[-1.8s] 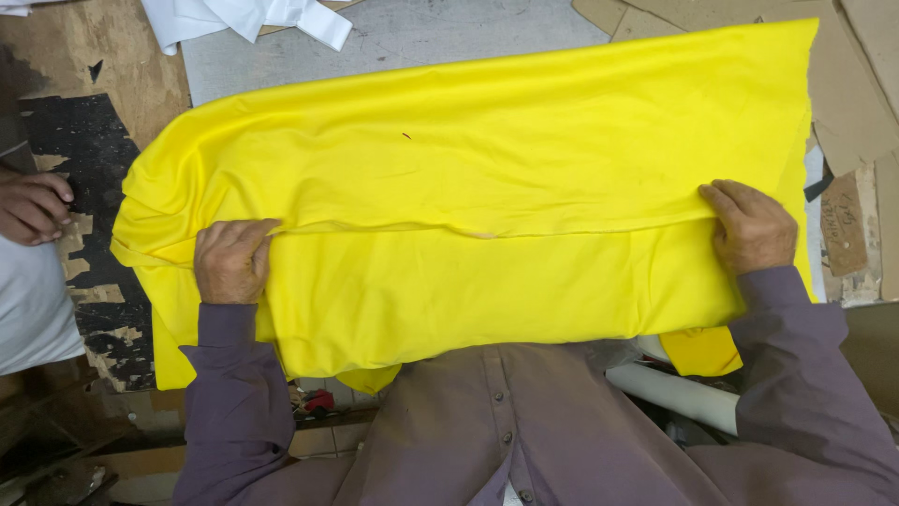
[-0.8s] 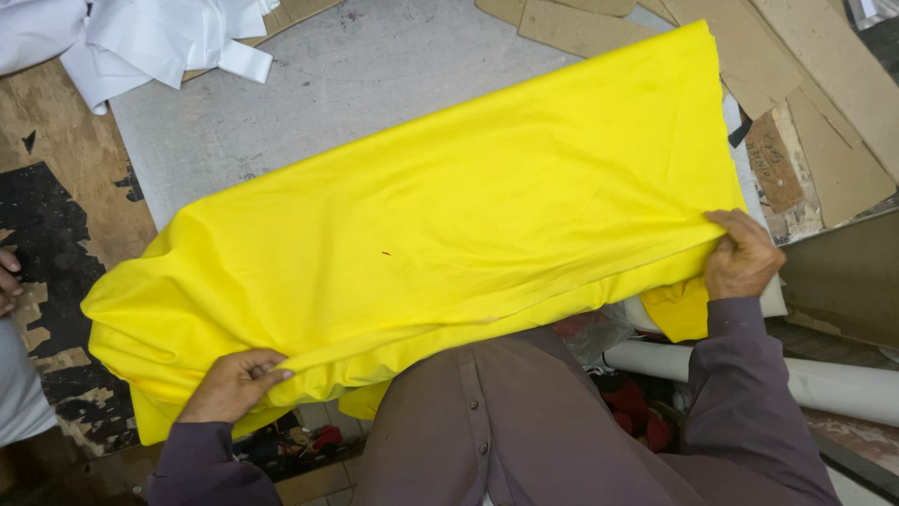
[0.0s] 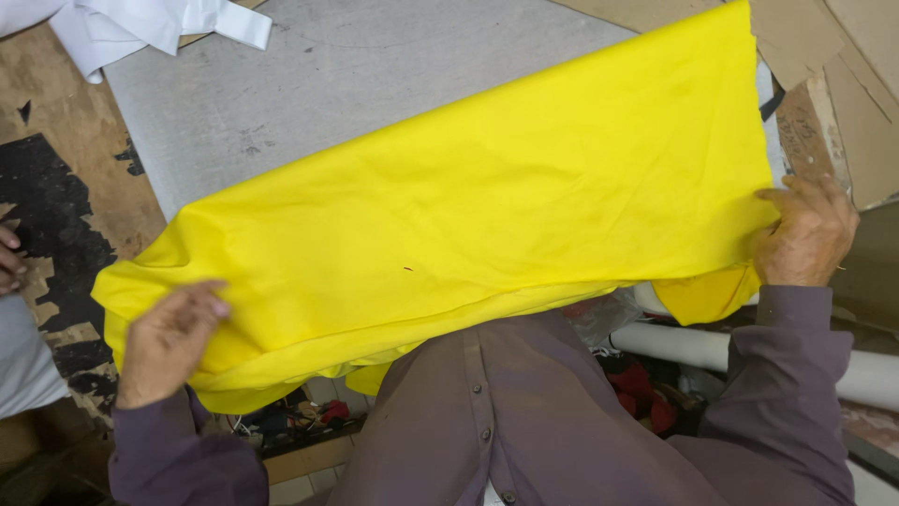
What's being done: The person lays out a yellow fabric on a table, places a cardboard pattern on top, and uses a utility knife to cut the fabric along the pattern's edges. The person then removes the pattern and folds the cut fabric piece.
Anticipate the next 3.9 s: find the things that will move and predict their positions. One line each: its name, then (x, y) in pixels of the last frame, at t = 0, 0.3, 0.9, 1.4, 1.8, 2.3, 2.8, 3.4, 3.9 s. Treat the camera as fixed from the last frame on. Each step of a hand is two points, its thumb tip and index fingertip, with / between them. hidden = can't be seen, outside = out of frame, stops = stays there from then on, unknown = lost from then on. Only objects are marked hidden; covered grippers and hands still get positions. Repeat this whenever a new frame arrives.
yellow fabric: (457, 225) (447, 217) (427, 219) (400, 194) (409, 201) (405, 208) (403, 210) (402, 204) (397, 195)
left hand: (216, 314)/(219, 288) (208, 268)/(167, 229) (108, 269)/(85, 281) (108, 187)/(66, 178) (308, 322)/(297, 289) (312, 322)/(322, 305) (325, 323)/(337, 308) (301, 305)/(298, 280) (183, 151)/(176, 143)
right hand: (789, 217)/(766, 199) (705, 49)/outside (745, 13)/(757, 8) outside (701, 186)/(727, 166) (724, 165)/(730, 164) (705, 148)/(722, 135) (677, 52)/outside outside

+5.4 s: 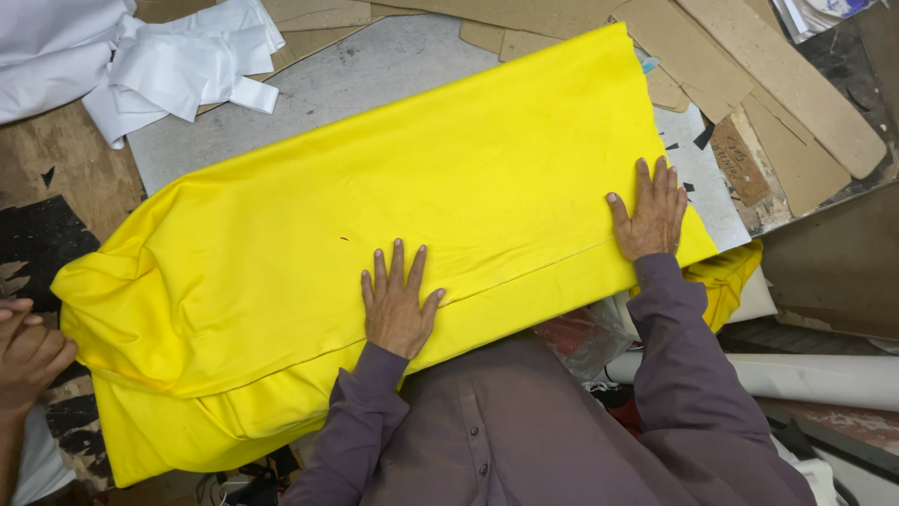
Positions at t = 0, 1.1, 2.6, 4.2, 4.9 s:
light speckled cardboard pattern: hidden hidden hidden (485, 72) (470, 201)
large brown cardboard pattern: hidden outside hidden hidden (543, 14)
left hand: (434, 292)/(413, 251) (447, 313)/(411, 265) (447, 327)/(419, 287) (393, 306)/(365, 265) (350, 261)/(320, 223)
right hand: (609, 196)/(643, 161) (485, 25)/outside unknown

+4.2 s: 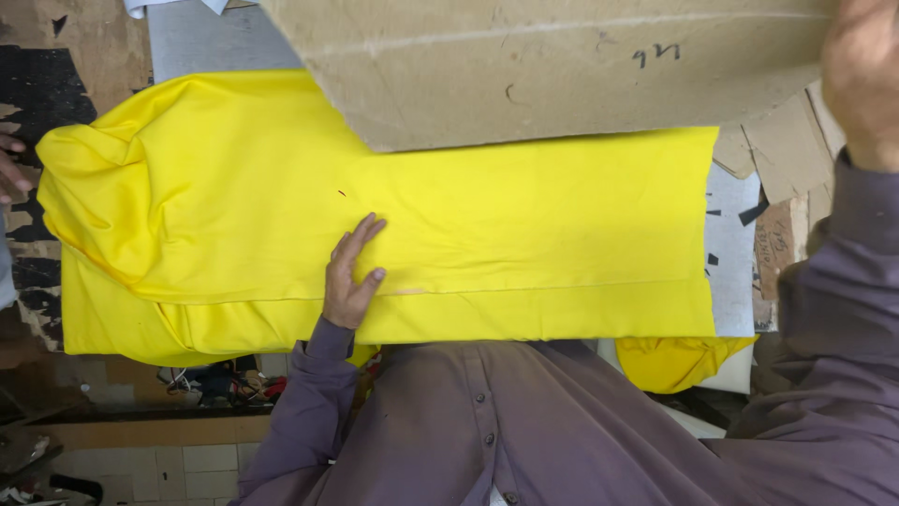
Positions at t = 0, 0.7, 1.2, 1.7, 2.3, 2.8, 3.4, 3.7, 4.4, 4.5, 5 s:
yellow fabric: (393, 232) (393, 232) (393, 232) (393, 232) (393, 232) (393, 232) (329, 200) (330, 205) (324, 211) (324, 212) (334, 214)
light speckled cardboard pattern: (562, 56) (495, 189) (499, 189) (502, 194) (502, 146) stops
large brown cardboard pattern: hidden (652, 7) outside outside outside outside outside outside outside outside hidden
left hand: (383, 270)/(370, 219) (358, 207)/(340, 158) (367, 200)/(344, 160) (369, 209)/(342, 170) (282, 253)/(248, 239) (198, 211)/(173, 192) (202, 105)/(204, 95) (182, 100)/(183, 89) (162, 44)/(165, 25) (176, 45)/(182, 27) (148, 275)/(85, 281)
right hand: (779, 61)/(790, 30) (616, 261)/(620, 230) (774, 59)/(766, 70) (794, 19)/(807, 34) (718, 50)/(737, 26) (698, 164)/(705, 142) (712, 82)/(721, 80) (727, 84)/(732, 79) (739, 37)/(741, 37) (733, 35)/(735, 34) (683, 258)/(717, 248)

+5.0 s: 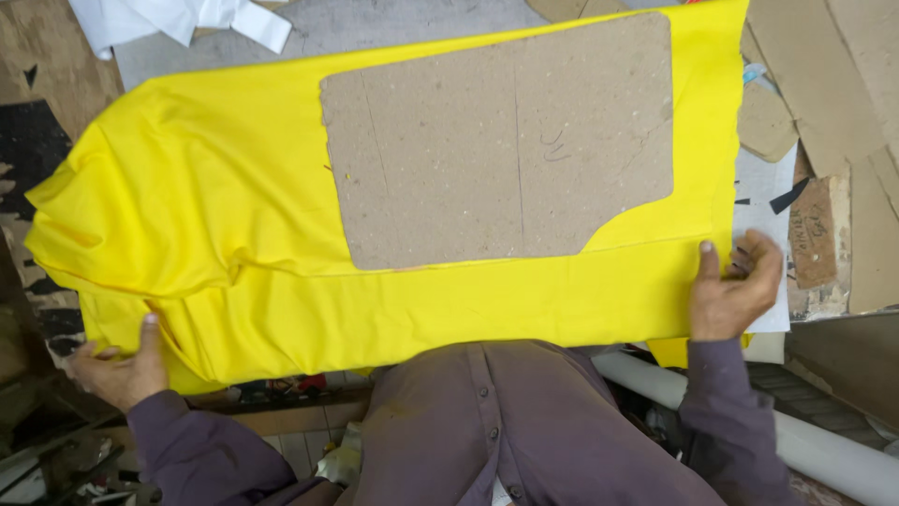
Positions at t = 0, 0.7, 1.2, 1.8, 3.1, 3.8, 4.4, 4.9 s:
yellow fabric: (337, 225) (359, 240) (345, 222) (341, 253) (311, 294) (311, 294) (327, 298) (324, 280)
light speckled cardboard pattern: (499, 148) (499, 148) (499, 148) (499, 148) (471, 201) (484, 217) stops
left hand: (161, 312)/(103, 324) (215, 311)/(199, 315) (199, 292)/(196, 294) (145, 321)/(149, 333) (335, 247)/(323, 221) (355, 333)/(352, 313) (324, 340)/(340, 327) (345, 318)/(327, 290)
right hand: (707, 245)/(744, 233) (719, 281)/(735, 280) (719, 265)/(747, 262) (747, 278)/(741, 272) (637, 208)/(643, 205) (615, 305)/(622, 288) (645, 311)/(634, 302) (638, 286)/(650, 270)

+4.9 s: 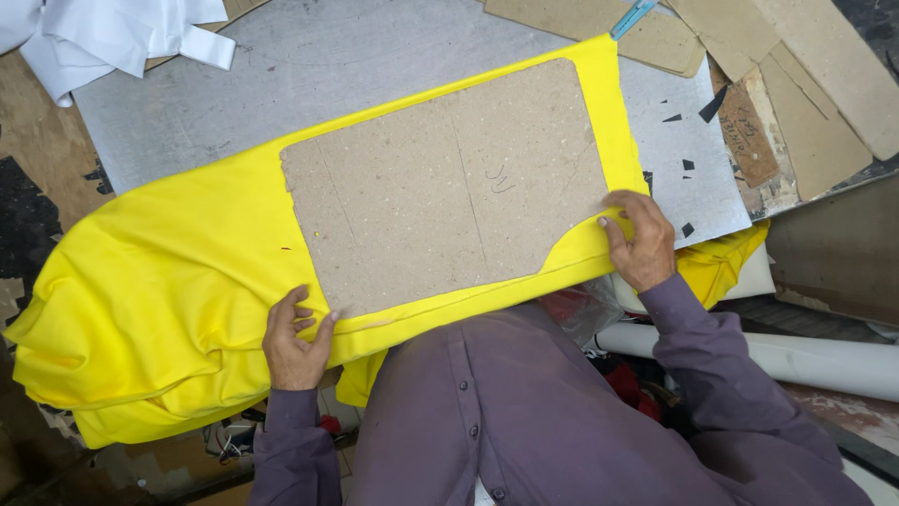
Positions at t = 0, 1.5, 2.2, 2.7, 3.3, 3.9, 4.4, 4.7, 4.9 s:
light speckled cardboard pattern: (442, 187) (461, 179) (452, 169) (466, 168) (459, 163) (459, 163) (455, 164) (462, 160) (464, 160)
left hand: (334, 318)/(310, 295) (348, 280)/(334, 263) (343, 273)/(320, 252) (349, 266)/(331, 245) (358, 304)/(368, 291) (362, 307)/(362, 294) (354, 288)/(326, 259) (357, 287)/(340, 264) (361, 287)/(345, 266)
right hand: (603, 221)/(609, 202) (624, 172)/(627, 167) (616, 198)/(618, 180) (636, 182)/(632, 165) (584, 239)/(575, 231) (574, 246)/(571, 240) (593, 200)/(605, 170) stops

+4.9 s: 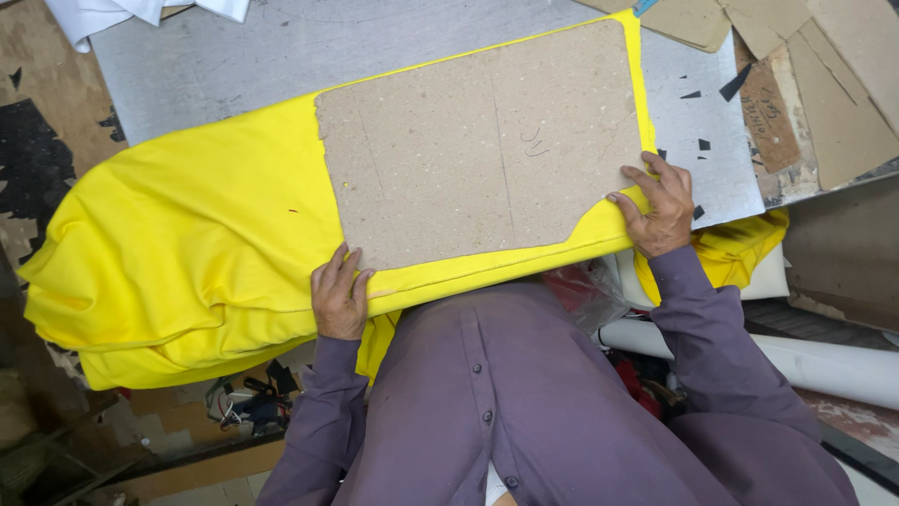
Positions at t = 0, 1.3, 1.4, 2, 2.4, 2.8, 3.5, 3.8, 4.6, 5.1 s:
light speckled cardboard pattern: (480, 150) (478, 157) (478, 157) (478, 157) (478, 157) (478, 157) (485, 166) (482, 169) (500, 170) (488, 160)
left hand: (370, 273)/(356, 251) (407, 284)/(411, 277) (407, 284)/(410, 277) (388, 292)/(393, 289) (387, 300)/(395, 296) (363, 272)/(330, 247) (357, 255)/(348, 235) (357, 260)/(341, 233) (369, 251)/(355, 235) (420, 301)/(410, 275)
right hand: (612, 198)/(627, 171) (585, 249)/(576, 241) (583, 248)/(575, 241) (578, 250)/(581, 247) (572, 256)/(575, 253) (614, 211)/(626, 185) (645, 168)/(652, 159) (640, 171)/(651, 157) (654, 167)/(655, 156) (608, 212)/(615, 197)

